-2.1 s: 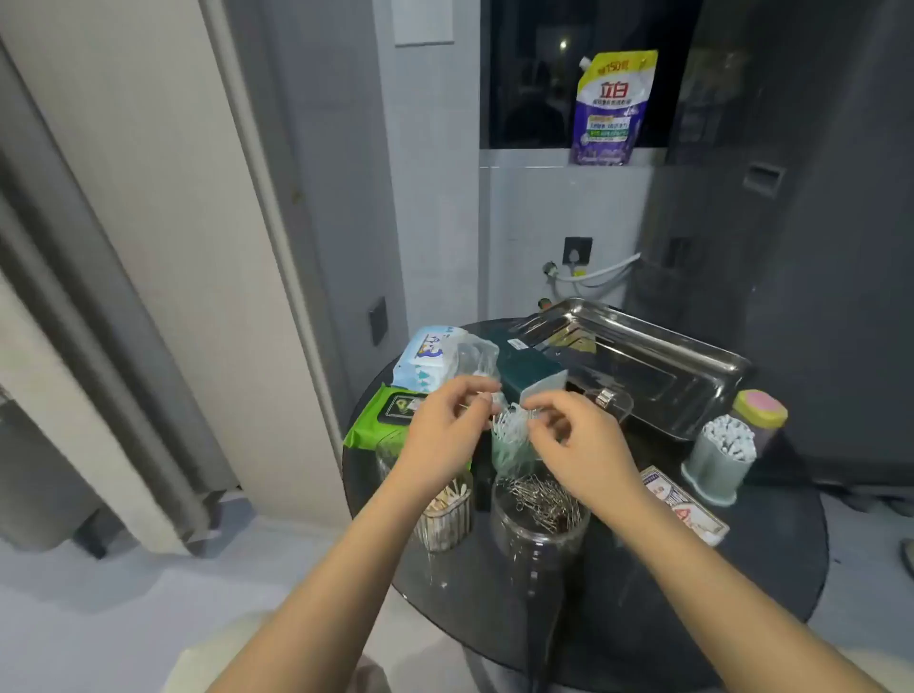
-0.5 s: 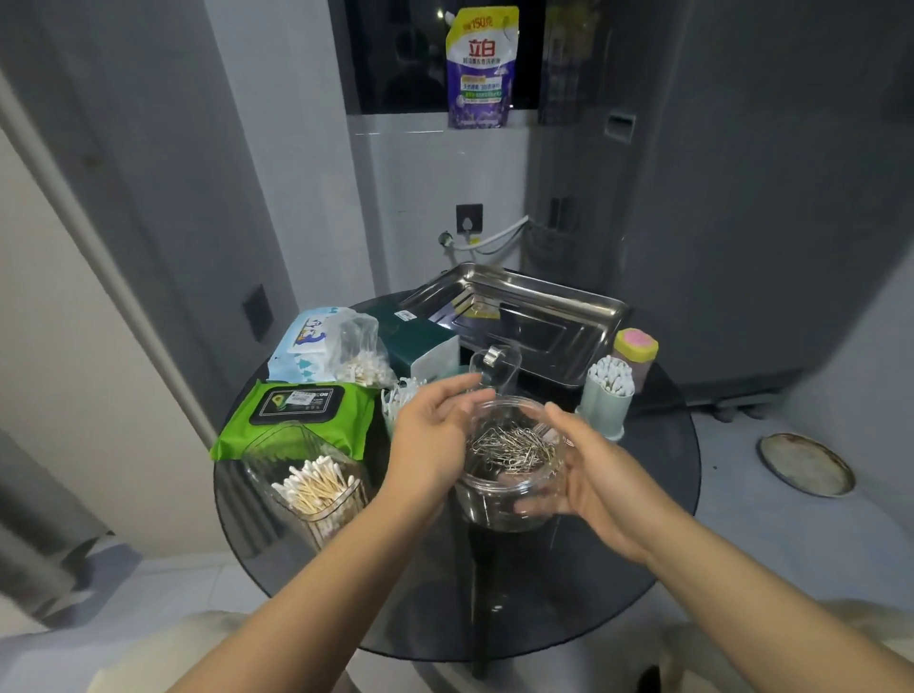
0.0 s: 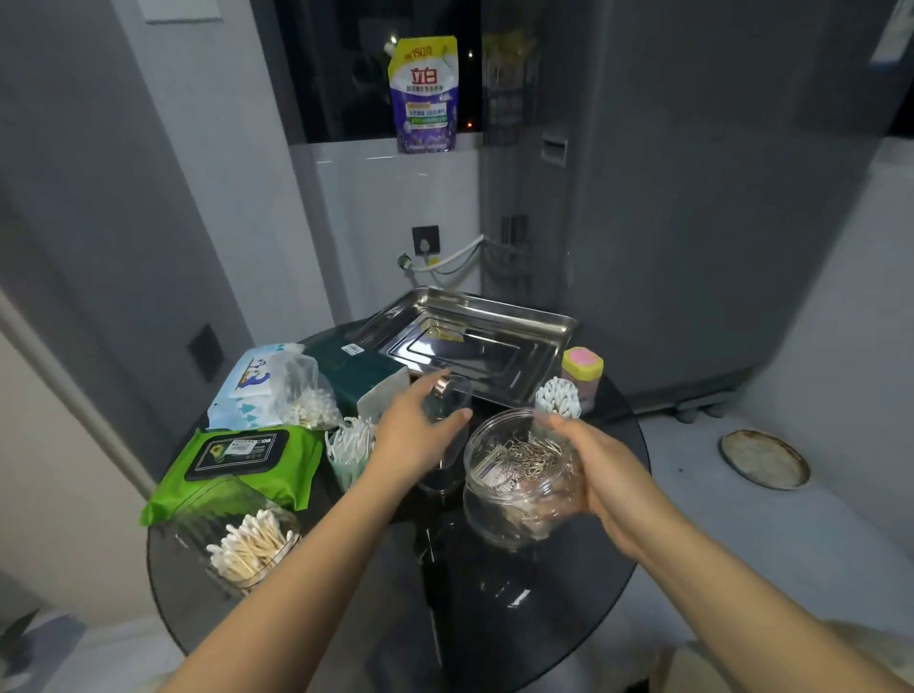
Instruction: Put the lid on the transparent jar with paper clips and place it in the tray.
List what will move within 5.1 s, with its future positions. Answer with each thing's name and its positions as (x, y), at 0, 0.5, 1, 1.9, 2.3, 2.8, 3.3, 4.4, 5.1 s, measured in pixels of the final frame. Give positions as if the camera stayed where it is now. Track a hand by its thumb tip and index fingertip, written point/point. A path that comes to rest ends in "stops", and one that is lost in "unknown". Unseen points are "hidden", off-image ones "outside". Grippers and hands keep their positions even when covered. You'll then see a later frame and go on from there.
transparent jar of paper clips: (521, 479) (524, 445) (515, 439) (544, 466) (545, 466) (532, 463) (499, 450) (535, 446) (591, 447)
clear dome cover: (447, 410) (487, 348) (492, 356) stops
clear oblong lid: (443, 473) (443, 473) (443, 473) (453, 449) (453, 449) (451, 405) (465, 408) (415, 497) (405, 536)
playing card box: (523, 512) (523, 512) (523, 512) (523, 512) (523, 512) (523, 512) (523, 512) (523, 512) (519, 483)
left hand: (476, 407)/(455, 370) (505, 337)/(490, 314) (510, 347)/(490, 323) (471, 464)/(452, 434) (462, 470)/(451, 435) (465, 410)/(451, 381) (484, 431)/(473, 373) (435, 514)/(400, 455) (549, 511)/(508, 434)
right hand: (545, 416)/(529, 414) (552, 401)/(537, 401) (541, 394)/(529, 392) (567, 411)/(550, 410) (572, 415)/(557, 413) (560, 415)/(544, 411) (514, 401)/(501, 388) (569, 396)/(548, 399) (630, 396)/(602, 399)

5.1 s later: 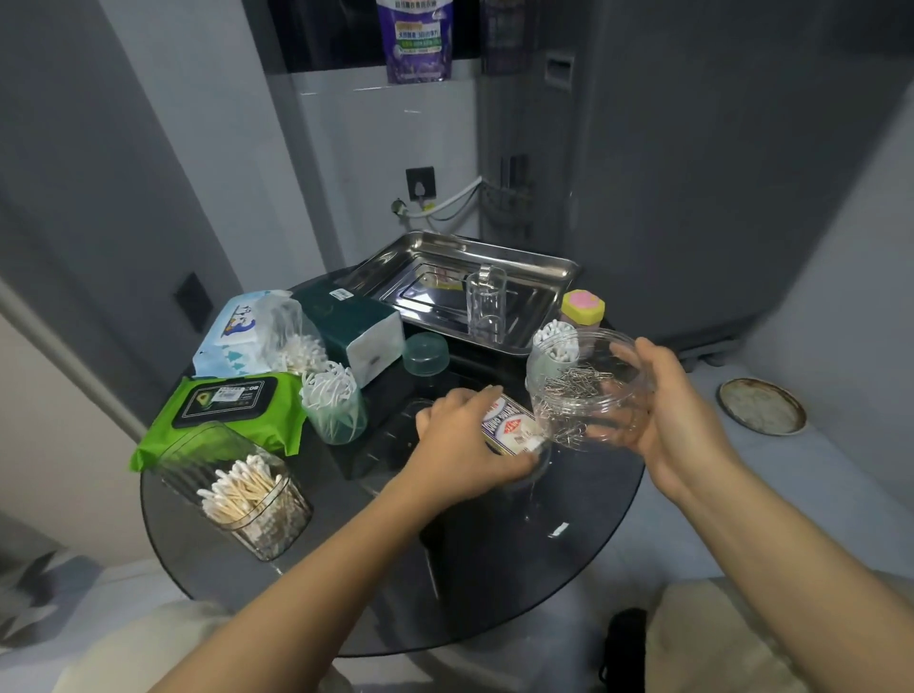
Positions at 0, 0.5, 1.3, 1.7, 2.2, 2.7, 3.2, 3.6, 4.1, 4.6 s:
transparent jar of paper clips: (588, 390) (570, 404) (599, 401) (549, 435) (527, 423) (524, 403) (515, 410) (512, 413) (529, 429) (517, 421)
round clear lid with sticker: (517, 464) (517, 464) (497, 413) (505, 392) (479, 398) (477, 397) (468, 398) (464, 403) (481, 409) (471, 401)
playing card box: (511, 427) (448, 392) (410, 385) stops
left hand: (543, 455)/(503, 379) (469, 405)/(434, 355) (519, 445)/(498, 365) (527, 423)/(499, 340) (517, 426)/(476, 339) (499, 417)/(484, 348) (498, 392)/(481, 358) (499, 395)/(474, 363) (512, 455)/(497, 362) (494, 446)/(492, 357)
right hand: (632, 337)/(601, 341) (610, 348)/(580, 349) (639, 349)/(606, 349) (568, 369)/(544, 369) (525, 392)/(522, 361) (527, 388)/(518, 339) (515, 399)/(504, 356) (512, 400)/(505, 353) (539, 374)/(492, 391) (529, 378)/(480, 396)

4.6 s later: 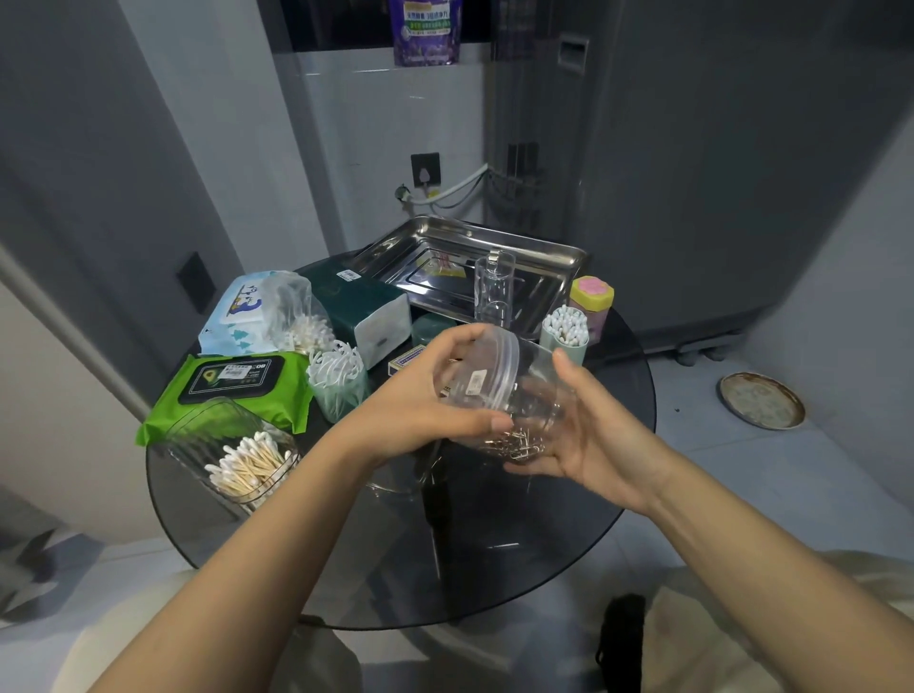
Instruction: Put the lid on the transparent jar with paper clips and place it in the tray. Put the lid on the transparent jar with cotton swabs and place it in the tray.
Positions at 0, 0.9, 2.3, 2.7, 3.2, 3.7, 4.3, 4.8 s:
transparent jar of paper clips: (526, 404) (440, 278) (401, 265) (392, 266) stops
round clear lid with sticker: (483, 380) (430, 248) (393, 247) stops
clear dome cover: (494, 289) (485, 266) (469, 260) (462, 312) (602, 320) (639, 295) (579, 325) (577, 339)
pale green cotton swab jar: (564, 333) (564, 333) (564, 333) (564, 333) (564, 333) (582, 353) (574, 364) (572, 363)
left hand: (507, 424)/(504, 338) (457, 249)/(409, 188) (443, 254)/(419, 231) (426, 326)/(411, 300) (557, 378)/(513, 309) (589, 375)/(565, 322) (587, 395)/(546, 322) (589, 386)/(569, 343)
right hand: (543, 358)/(491, 376) (464, 250)/(474, 223) (454, 274)/(460, 220) (440, 326)/(446, 253) (580, 344)/(596, 265) (612, 315)/(633, 237) (556, 344)/(558, 271) (571, 329)/(576, 287)

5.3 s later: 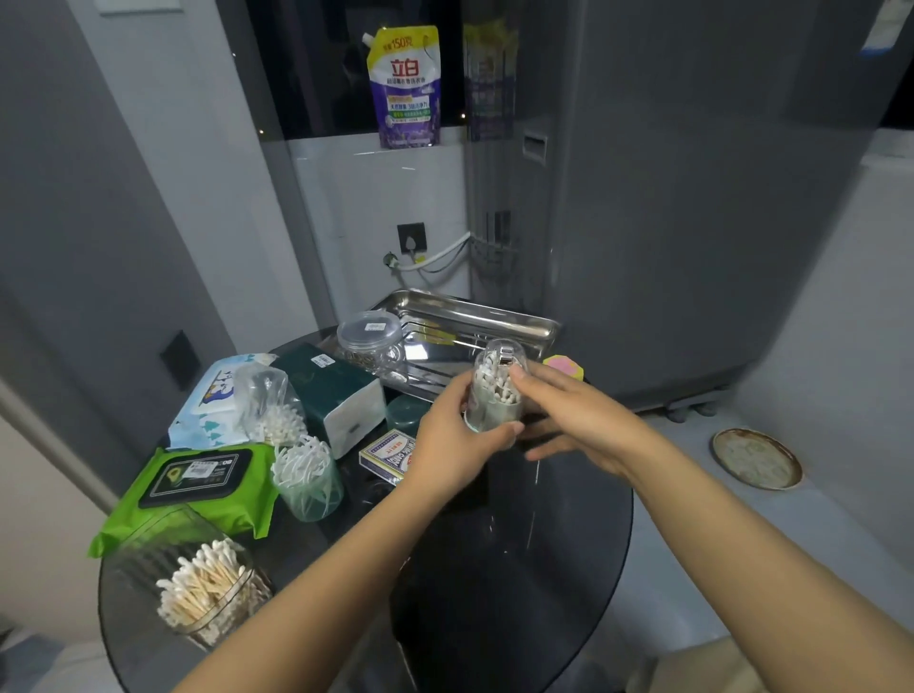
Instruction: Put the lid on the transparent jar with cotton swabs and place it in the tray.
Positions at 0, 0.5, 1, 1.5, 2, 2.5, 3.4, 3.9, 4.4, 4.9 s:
clear dome cover: (500, 370) (457, 342) (445, 374) (440, 373) (430, 371) stops
pale green cotton swab jar: (493, 400) (437, 347) (429, 370) (425, 367) (396, 367) stops
translucent green lid: (406, 414) (406, 414) (406, 414) (406, 414) (420, 412) (423, 413) (337, 437) (341, 423) (345, 423) (356, 393)
green jar of floss picks: (307, 479) (307, 479) (307, 479) (307, 479) (307, 479) (307, 479) (301, 478) (297, 478) (310, 473) (317, 444)
left hand: (519, 427)/(495, 374) (445, 378)/(448, 328) (441, 369)/(442, 348) (429, 366)/(428, 344) (438, 418)/(405, 397) (441, 418)/(413, 396) (360, 464)/(331, 374) (317, 485)/(275, 400) (325, 487)/(277, 419) (333, 461)/(302, 408)
right hand: (506, 368)/(494, 363) (453, 348)/(463, 320) (452, 381)/(453, 372) (454, 378)/(447, 376) (469, 393)/(451, 385) (473, 389)/(454, 383) (330, 449)/(333, 439) (311, 437)/(332, 409) (320, 430)/(342, 400) (337, 400)/(330, 356)

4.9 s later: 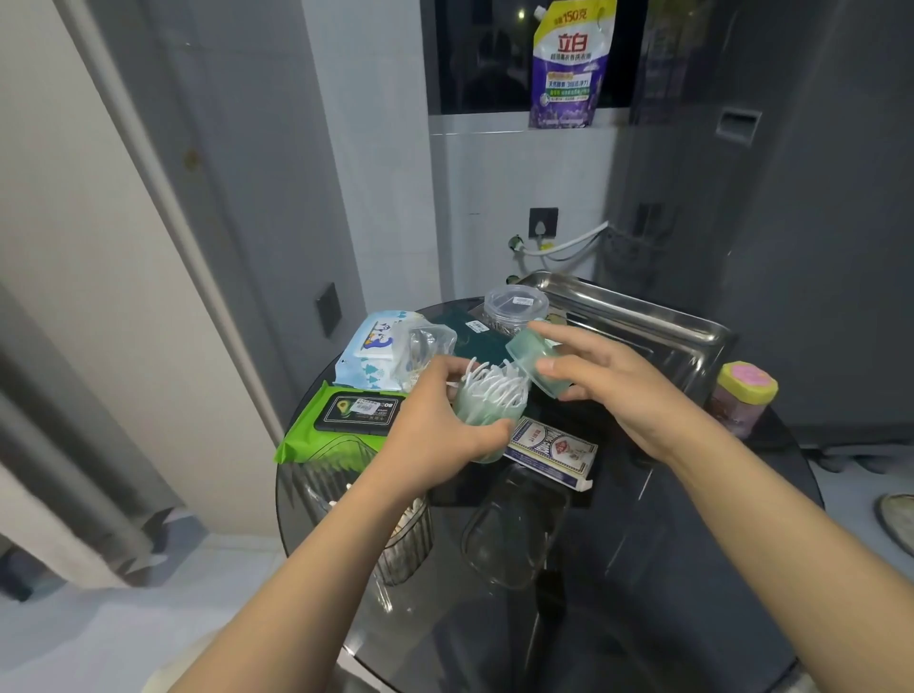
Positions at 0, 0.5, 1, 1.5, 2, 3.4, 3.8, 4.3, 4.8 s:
translucent green lid: (540, 360) (534, 364) (532, 364) (525, 368) (526, 380) (545, 404) (549, 389) (570, 364) (568, 376)
green jar of floss picks: (490, 404) (500, 400) (497, 393) (495, 397) (493, 397) (512, 414) (519, 400) (551, 408) (557, 412)
left hand: (508, 425)/(481, 366) (535, 428)/(515, 359) (527, 417)/(511, 352) (533, 424)/(514, 346) (530, 418)/(519, 346) (554, 439)/(537, 353) (565, 426)/(537, 344) (571, 351)/(592, 347) (560, 367)/(572, 385)
right hand: (528, 363)/(520, 318) (527, 375)/(520, 323) (529, 372)/(523, 324) (530, 383)/(514, 329) (532, 386)/(508, 347) (538, 398)/(516, 393) (560, 369)/(527, 377) (586, 339)/(531, 364) (581, 369)/(551, 355)

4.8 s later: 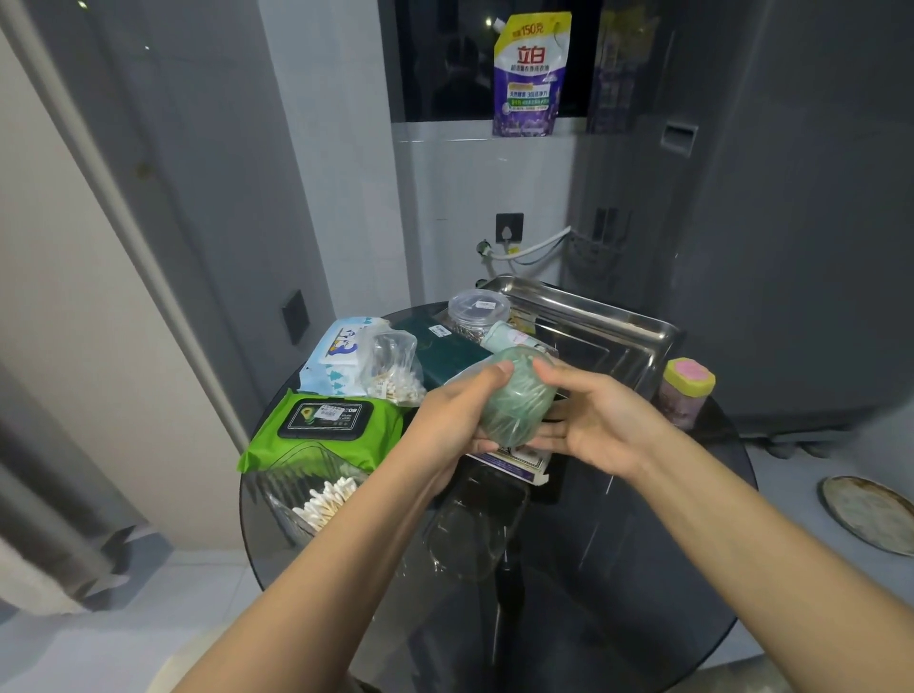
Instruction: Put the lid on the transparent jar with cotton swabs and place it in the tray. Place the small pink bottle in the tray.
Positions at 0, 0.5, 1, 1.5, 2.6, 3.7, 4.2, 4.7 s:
translucent green lid: (520, 376) (549, 326) (515, 255) (511, 276) (503, 277) stops
green jar of floss picks: (510, 410) (549, 360) (519, 279) (514, 302) (504, 299) stops
small pink bottle with yellow cap: (684, 391) (684, 391) (684, 391) (684, 391) (686, 361) (528, 279) (515, 271) (514, 261)
left hand: (511, 368)/(525, 384) (562, 353)/(548, 300) (529, 257)/(503, 243) (528, 276)/(495, 266) (648, 360)/(656, 339) (519, 268)/(515, 260) (515, 269)/(501, 255) (486, 287)/(476, 280)
right hand: (529, 368)/(504, 356) (568, 298)/(541, 323) (569, 299)/(566, 293) (566, 321)/(564, 311) (668, 346)/(685, 316) (520, 273)/(529, 258) (524, 267)/(527, 250) (517, 284)/(509, 292)

